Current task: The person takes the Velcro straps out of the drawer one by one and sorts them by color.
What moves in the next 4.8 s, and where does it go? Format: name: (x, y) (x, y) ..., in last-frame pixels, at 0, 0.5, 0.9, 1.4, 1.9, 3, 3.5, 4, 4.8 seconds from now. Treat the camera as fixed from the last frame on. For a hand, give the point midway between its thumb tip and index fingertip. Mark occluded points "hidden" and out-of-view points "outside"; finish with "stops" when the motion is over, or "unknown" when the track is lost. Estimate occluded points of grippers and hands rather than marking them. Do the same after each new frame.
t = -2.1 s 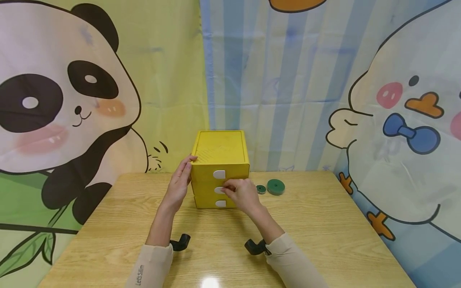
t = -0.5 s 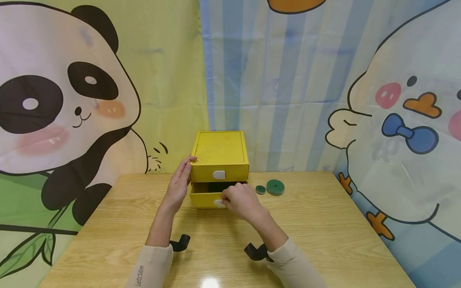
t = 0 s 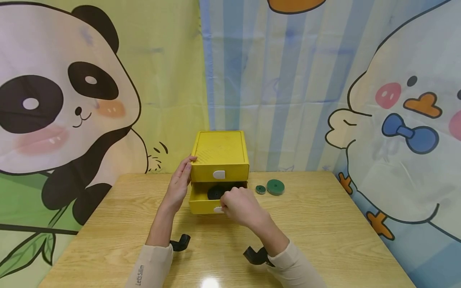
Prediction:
large black Velcro roll: (217, 193) (217, 193) (217, 193) (217, 193) (217, 193) (215, 205) (216, 204) (215, 205) (219, 199)
right hand: (224, 210) (226, 214) (224, 220) (225, 221) (222, 201) (214, 205) (217, 210) (218, 211) (218, 205)

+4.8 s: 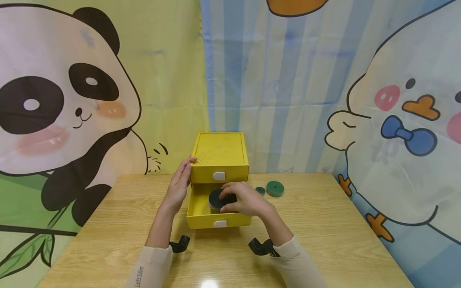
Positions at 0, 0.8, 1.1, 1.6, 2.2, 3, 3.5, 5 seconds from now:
large black Velcro roll: (220, 199) (245, 191) (250, 191) (261, 190) (269, 190) (279, 199) (281, 201) (282, 202)
right hand: (218, 206) (244, 198) (249, 197) (259, 196) (267, 195) (277, 203) (279, 205) (266, 186)

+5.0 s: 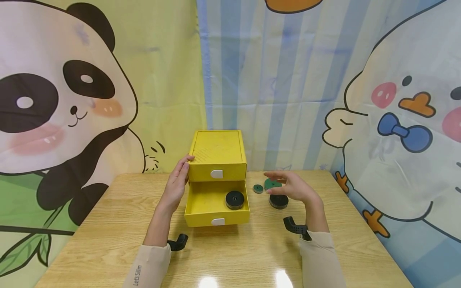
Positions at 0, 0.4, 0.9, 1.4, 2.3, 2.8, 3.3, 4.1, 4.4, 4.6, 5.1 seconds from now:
small black Velcro roll: (235, 200) (235, 200) (235, 200) (235, 200) (231, 201) (231, 202) (231, 194) (257, 179) (262, 180) (262, 182) (261, 190)
right hand: (264, 183) (254, 185) (241, 190) (228, 197) (230, 208) (230, 209) (230, 202) (259, 184) (263, 184) (263, 186) (260, 193)

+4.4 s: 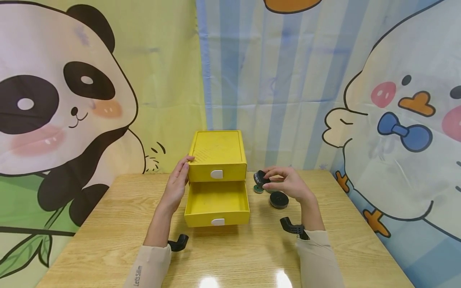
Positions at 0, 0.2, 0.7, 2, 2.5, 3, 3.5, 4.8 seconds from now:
small black Velcro roll: (261, 180) (262, 182) (261, 190) (261, 198) stops
right hand: (263, 184) (263, 186) (260, 193) (259, 202) (259, 203) (258, 200) (251, 185) (224, 229)

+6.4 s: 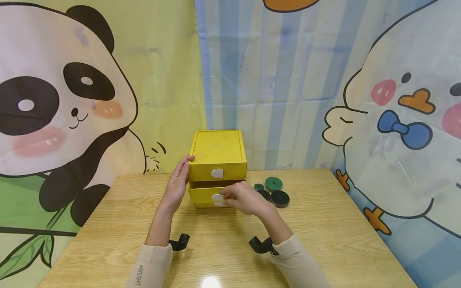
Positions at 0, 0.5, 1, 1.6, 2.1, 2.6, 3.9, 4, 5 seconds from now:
right hand: (219, 201) (218, 193) (218, 190) (218, 189) (220, 198) (219, 204) (219, 205) (218, 206) (218, 222)

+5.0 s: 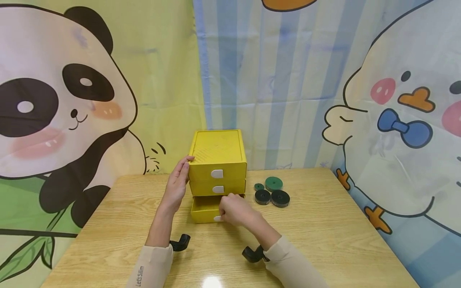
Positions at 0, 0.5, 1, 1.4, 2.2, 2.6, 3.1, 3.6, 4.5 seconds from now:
yellow drawer with white tab: (212, 210) (213, 216) (212, 220) (212, 220) (217, 220) stops
red Velcro roll: hidden (229, 203) (229, 203) (229, 203) (229, 203) (229, 206) (228, 207) (228, 207) (230, 212)
right hand: (219, 222) (224, 232) (226, 242) (225, 244) (222, 205) (225, 205) (225, 209) (228, 212) (228, 216)

